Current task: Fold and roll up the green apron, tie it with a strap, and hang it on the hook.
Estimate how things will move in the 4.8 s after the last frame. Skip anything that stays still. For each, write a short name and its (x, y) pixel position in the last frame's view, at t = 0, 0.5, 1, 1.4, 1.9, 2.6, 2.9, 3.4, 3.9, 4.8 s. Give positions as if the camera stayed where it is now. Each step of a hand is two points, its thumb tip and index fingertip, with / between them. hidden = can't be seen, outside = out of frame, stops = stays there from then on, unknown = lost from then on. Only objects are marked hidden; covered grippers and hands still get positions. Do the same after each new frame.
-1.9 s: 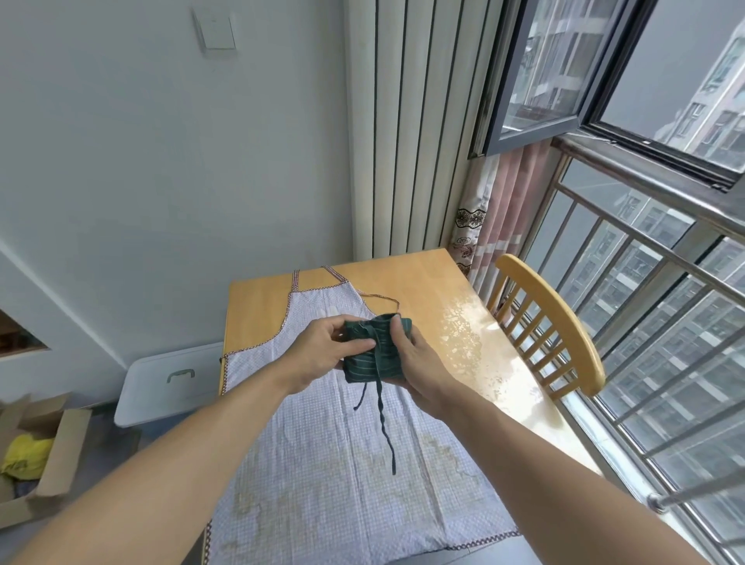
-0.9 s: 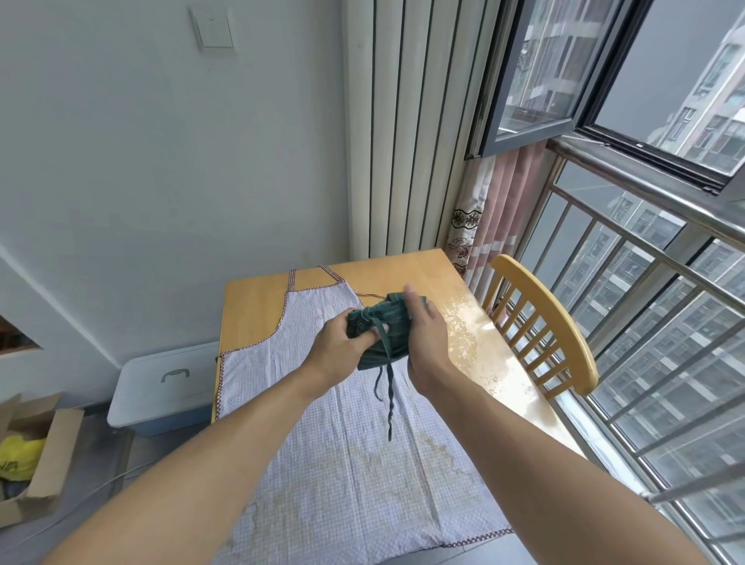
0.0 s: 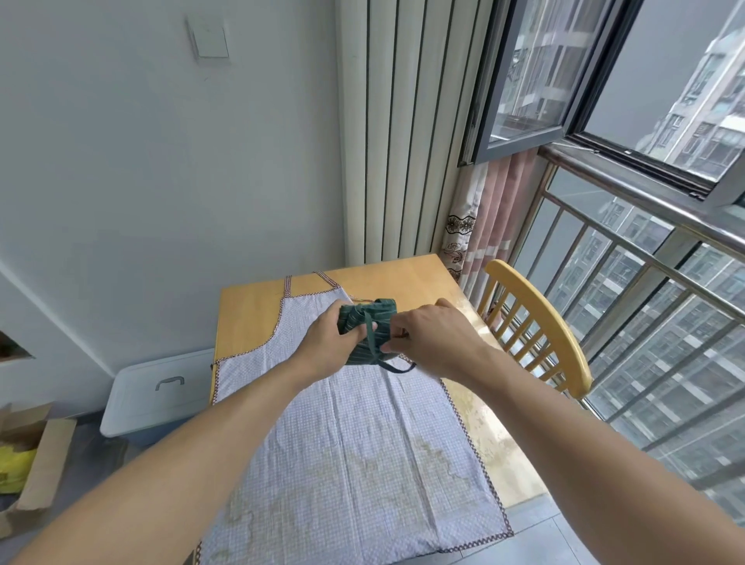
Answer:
green striped apron: (368, 332) (382, 348) (377, 346) (381, 361) (373, 361) (322, 412) (289, 432) (304, 444) (347, 420) (348, 410)
left hand: (371, 320)/(361, 317) (377, 339)/(382, 329) (387, 329)/(376, 331) (384, 333)/(391, 337) (376, 328)/(386, 337) (342, 371)/(342, 383) (313, 396)/(307, 409) (334, 430)/(312, 437) (347, 413)/(339, 406) (345, 401)/(350, 412)
right hand: (379, 340)/(401, 341) (380, 320)/(396, 323) (412, 289)/(416, 287) (382, 360)/(367, 353) (345, 422)/(351, 436) (333, 369)/(344, 379) (314, 396)/(318, 399) (335, 413)/(329, 419) (359, 399)/(355, 405) (337, 394)/(336, 395)

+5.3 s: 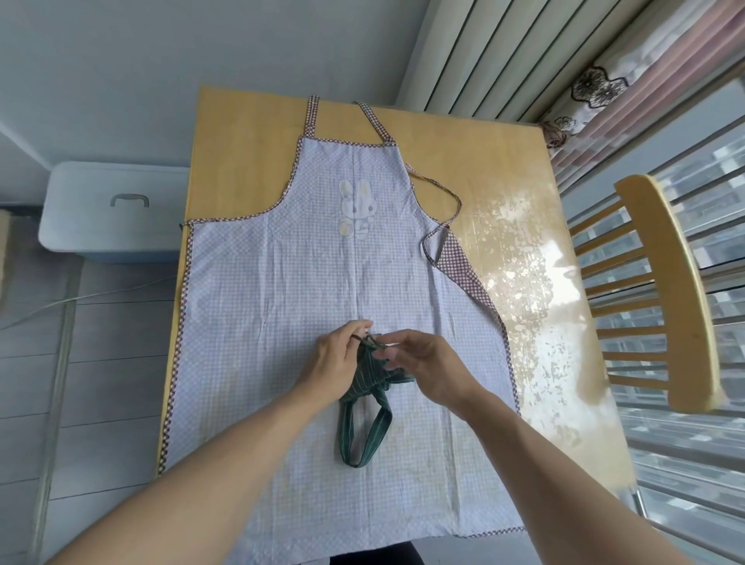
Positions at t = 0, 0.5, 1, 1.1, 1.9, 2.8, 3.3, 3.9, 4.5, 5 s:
green striped apron: (371, 370) (364, 366) (359, 361) (362, 361) (364, 359) (366, 358) (363, 355) (353, 365) (364, 377) (372, 377)
left hand: (355, 330)/(368, 324) (361, 327)/(372, 323) (348, 351)/(353, 348) (348, 354)/(351, 348) (321, 351)/(326, 380) (347, 344)/(348, 362) (344, 341)/(346, 363) (320, 357)/(306, 386) (357, 345)/(357, 372) (363, 363)/(359, 353)
right hand: (387, 353)/(381, 348) (372, 349)/(363, 358) (382, 349)/(367, 348) (381, 360)/(379, 360) (420, 346)/(416, 359) (386, 365)/(371, 334) (373, 345)/(381, 326) (399, 342)/(393, 346) (380, 340)/(382, 342) (378, 358)/(387, 349)

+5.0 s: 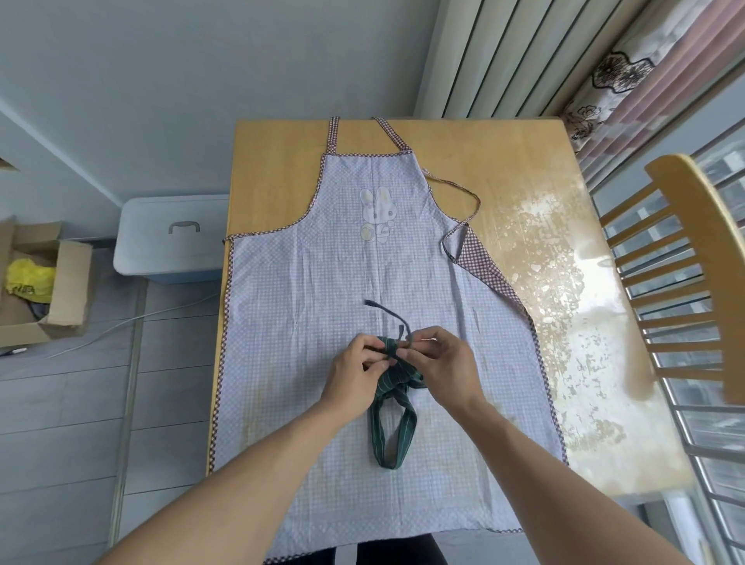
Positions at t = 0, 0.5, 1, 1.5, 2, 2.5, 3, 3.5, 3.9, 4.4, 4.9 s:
green striped apron: (396, 370) (395, 375) (389, 377) (394, 372) (386, 378) (390, 376) (389, 373) (389, 370) (381, 355) (383, 338) (597, 371)
left hand: (388, 358)/(384, 350) (390, 356)/(389, 354) (390, 348)/(396, 362) (387, 365)/(388, 362) (384, 373)/(376, 371) (386, 368)/(384, 372) (360, 371)/(349, 390) (357, 358)/(352, 373) (393, 373)/(386, 363) (379, 358)/(382, 335) (581, 397)/(558, 357)
right hand: (401, 352)/(408, 344) (391, 353)/(389, 352) (391, 345)/(404, 341) (424, 365)/(417, 374) (398, 359)/(397, 356) (396, 364)/(392, 362) (452, 363)/(441, 368) (415, 354)/(433, 344) (396, 352)/(401, 368) (399, 329)/(408, 334) (643, 476)/(601, 510)

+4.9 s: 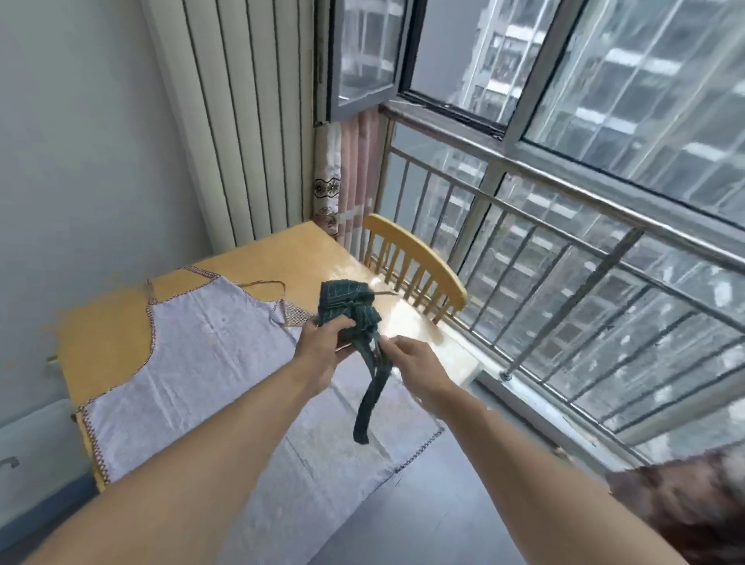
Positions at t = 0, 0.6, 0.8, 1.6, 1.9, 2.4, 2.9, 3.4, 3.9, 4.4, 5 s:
green striped apron: (348, 309) (641, 377) (695, 375) outside outside hidden hidden hidden hidden hidden hidden
left hand: (353, 325)/(343, 319) (689, 407)/(699, 410) outside outside outside outside unknown
right hand: (380, 335)/(379, 362) (687, 510)/(668, 514) outside outside outside unknown

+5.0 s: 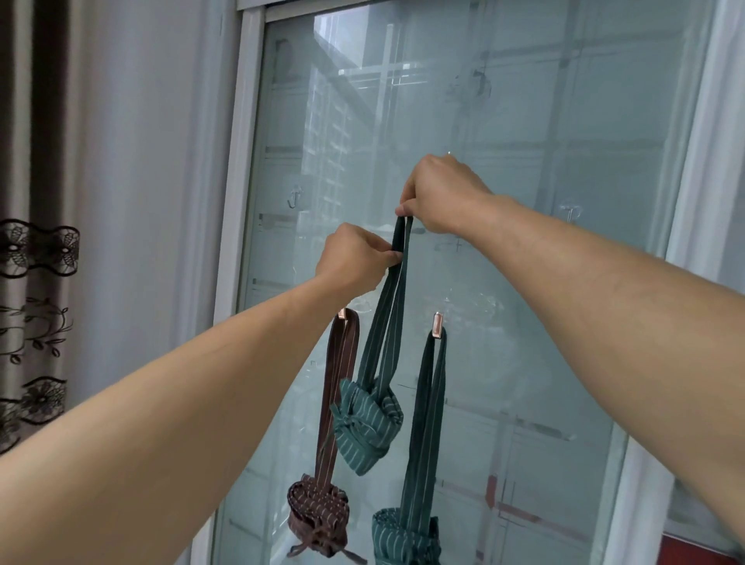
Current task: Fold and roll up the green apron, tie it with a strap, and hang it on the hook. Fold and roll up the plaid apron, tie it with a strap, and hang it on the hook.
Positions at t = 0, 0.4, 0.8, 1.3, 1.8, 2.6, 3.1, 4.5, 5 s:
left hand: (401, 252)/(394, 255) (397, 277)/(384, 279) (375, 276)/(366, 280) outside unknown
right hand: (401, 208)/(405, 204) (407, 209)/(407, 207) (399, 197)/(389, 208) outside/(7, 377) unknown

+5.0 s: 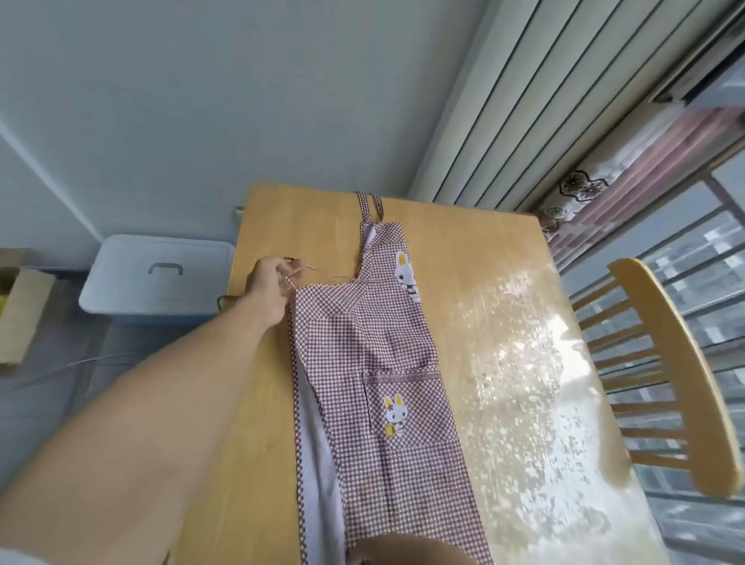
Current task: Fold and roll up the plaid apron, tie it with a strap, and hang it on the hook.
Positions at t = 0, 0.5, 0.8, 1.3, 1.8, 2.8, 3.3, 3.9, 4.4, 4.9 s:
plaid apron with bunny patches: (380, 399) (375, 413) (372, 420) (390, 473) (420, 514) (418, 505) (418, 507) (373, 505) (327, 464) (315, 445)

